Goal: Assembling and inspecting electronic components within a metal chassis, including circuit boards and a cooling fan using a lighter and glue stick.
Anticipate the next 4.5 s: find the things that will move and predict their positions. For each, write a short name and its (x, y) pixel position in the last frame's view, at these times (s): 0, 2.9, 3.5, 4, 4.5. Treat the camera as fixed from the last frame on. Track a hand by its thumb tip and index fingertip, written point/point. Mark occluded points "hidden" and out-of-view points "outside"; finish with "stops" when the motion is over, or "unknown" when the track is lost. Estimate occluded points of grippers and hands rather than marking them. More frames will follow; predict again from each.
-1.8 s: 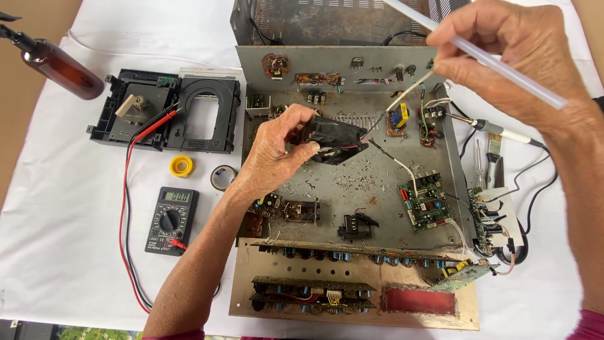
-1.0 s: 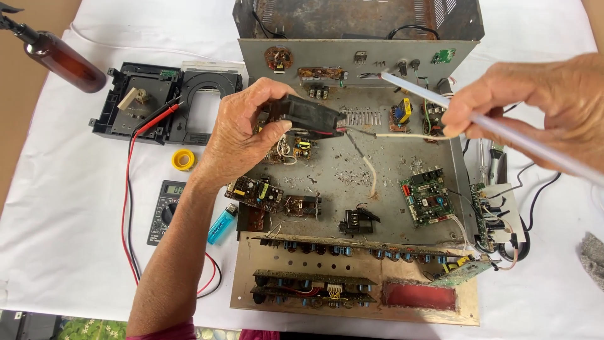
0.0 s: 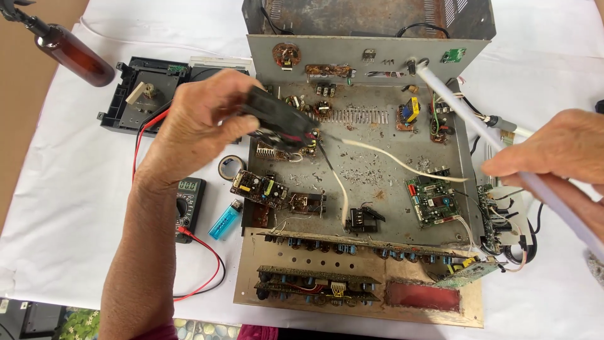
black cooling fan with wires: (281, 118) (252, 99) stops
long translucent glue stick: (514, 165) hidden (489, 161) (467, 184) (544, 163)
blue lighter: (225, 220) (241, 206) (200, 204) (289, 217) (345, 215)
left hand: (257, 120)/(262, 107) (241, 213)/(232, 197) (202, 207)/(199, 199) (295, 222)/(306, 206) (341, 209)/(351, 228)

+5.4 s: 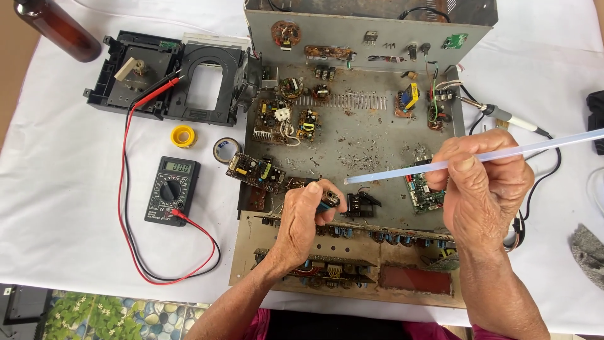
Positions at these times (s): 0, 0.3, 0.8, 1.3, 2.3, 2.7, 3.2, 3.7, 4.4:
long translucent glue stick: (481, 157) (482, 157) (473, 159) (471, 155) (467, 155) (466, 163) (467, 169) (486, 157) (487, 157)
blue lighter: (326, 202) (329, 199) (322, 201) (323, 196) (322, 191) (322, 190) (321, 190) (281, 191) (219, 209)
left hand: (316, 183)/(345, 212) (322, 187)/(348, 205) (342, 196)/(334, 203) (341, 194)/(334, 199) (339, 192)/(326, 174) (338, 190)/(325, 176) (337, 190)/(324, 176) (309, 183)/(293, 172) (236, 199)/(214, 190)
right hand: (463, 154)/(460, 153) (460, 154)/(462, 154) (445, 160)/(446, 159) (435, 156)/(443, 155) (425, 154)/(428, 157) (429, 159)/(436, 158) (426, 166)/(431, 163) (486, 145)/(489, 146) (502, 148)/(501, 144)

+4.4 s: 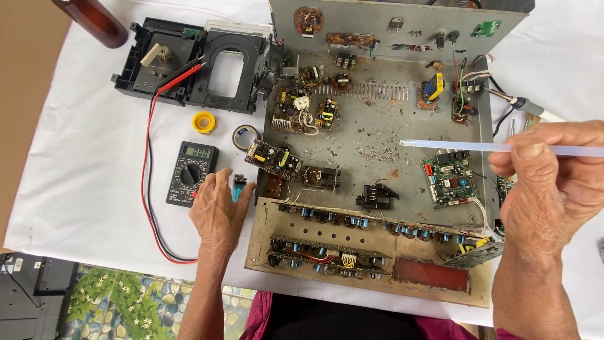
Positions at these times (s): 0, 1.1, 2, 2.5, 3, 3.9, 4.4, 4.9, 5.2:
black cooling fan with wires: (269, 64) (269, 64) (269, 64) (269, 64) (269, 64) (269, 64) (256, 56) (247, 47) (298, 46)
long translucent glue stick: (514, 148) (553, 131) (413, 47) (394, 54) (397, 53) (428, 42) (424, 42) (415, 44) (419, 46)
blue lighter: (237, 190) (258, 190) stops
left hand: (251, 185)/(230, 175) (183, 86)/(186, 72) (204, 83)/(193, 58) (275, 138)/(273, 129) (262, 158)/(263, 156) (287, 86)/(254, 68) (260, 68)/(238, 66) (243, 64)/(231, 65) (281, 65)/(274, 55)
right hand: (532, 139)/(530, 135) (542, 114)/(540, 114) (395, 59)/(392, 60) (383, 66)/(382, 70) (386, 56)/(383, 62) (416, 53)/(408, 56) (409, 56)/(404, 60) (401, 58)/(395, 63) (403, 59)/(397, 65)

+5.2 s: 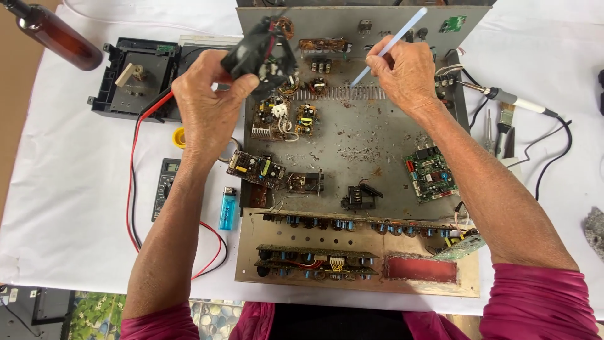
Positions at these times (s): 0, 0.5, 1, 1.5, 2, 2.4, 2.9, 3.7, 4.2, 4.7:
black cooling fan with wires: (262, 59) (340, 51) (371, 64) (373, 71) (366, 68) (374, 68) (375, 66) (381, 68) (381, 68) (374, 68)
long translucent glue stick: (389, 46) (454, 43) (486, 88) (485, 105) (485, 109) (480, 111) (478, 112) (510, 108) (509, 109) (513, 112)
left hand: (251, 77)/(243, 68) (321, 60)/(318, 46) (352, 70)/(353, 58) (356, 77)/(355, 66) (351, 71)/(351, 52) (362, 62)/(364, 52) (352, 60)/(357, 63) (371, 74)/(383, 43) (367, 80)/(384, 53) (349, 72)/(371, 45)
right hand: (374, 60)/(370, 66) (418, 59)/(414, 63) (443, 102)/(437, 104) (445, 117)/(439, 117) (448, 118)/(440, 119) (441, 122)/(434, 121) (438, 122)/(431, 122) (475, 111)/(469, 108) (486, 108)/(479, 106) (494, 109)/(486, 109)

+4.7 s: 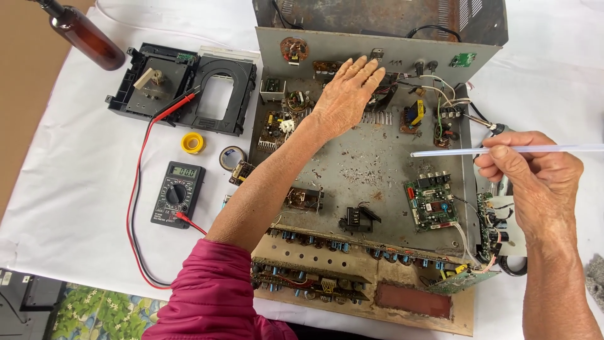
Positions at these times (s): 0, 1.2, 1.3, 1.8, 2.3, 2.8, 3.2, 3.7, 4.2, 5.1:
long translucent glue stick: (514, 149) (502, 145) (499, 145) (495, 153) (551, 189) (454, 274) (437, 268) (427, 268) outside (554, 224)
left hand: (359, 94)/(381, 70) (348, 88)/(369, 58) (336, 91)/(356, 62) (268, 137)/(274, 123) (247, 184)/(252, 171) (260, 216)/(265, 200) (236, 191)/(233, 169) (246, 194)/(248, 164) (245, 193)/(248, 168) (245, 199)/(243, 173)
right hand: (495, 145)/(488, 143) (486, 141)/(481, 137) (478, 141)/(472, 139) (493, 146)/(489, 142) (600, 233)/(574, 238) (444, 282)/(441, 273) (420, 257)/(421, 249) (409, 250)/(409, 243) (592, 250)/(593, 238) (531, 231)/(552, 210)

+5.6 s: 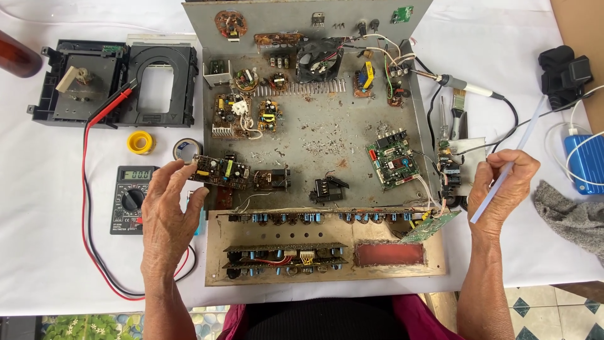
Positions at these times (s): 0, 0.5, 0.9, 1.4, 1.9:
long translucent glue stick: (509, 159) (503, 154) (552, 173) (533, 233) (580, 213)
bent gray solder wire: (500, 141) (473, 128) stops
left hand: (203, 189)/(194, 166) (200, 193)/(193, 170) (211, 170)/(190, 140) (429, 222)/(437, 161) (32, 183)/(31, 206)
right hand: (489, 168)/(503, 156) (486, 162)/(496, 145) (528, 175)/(530, 163) (559, 266)/(525, 257) (561, 170)/(576, 162)

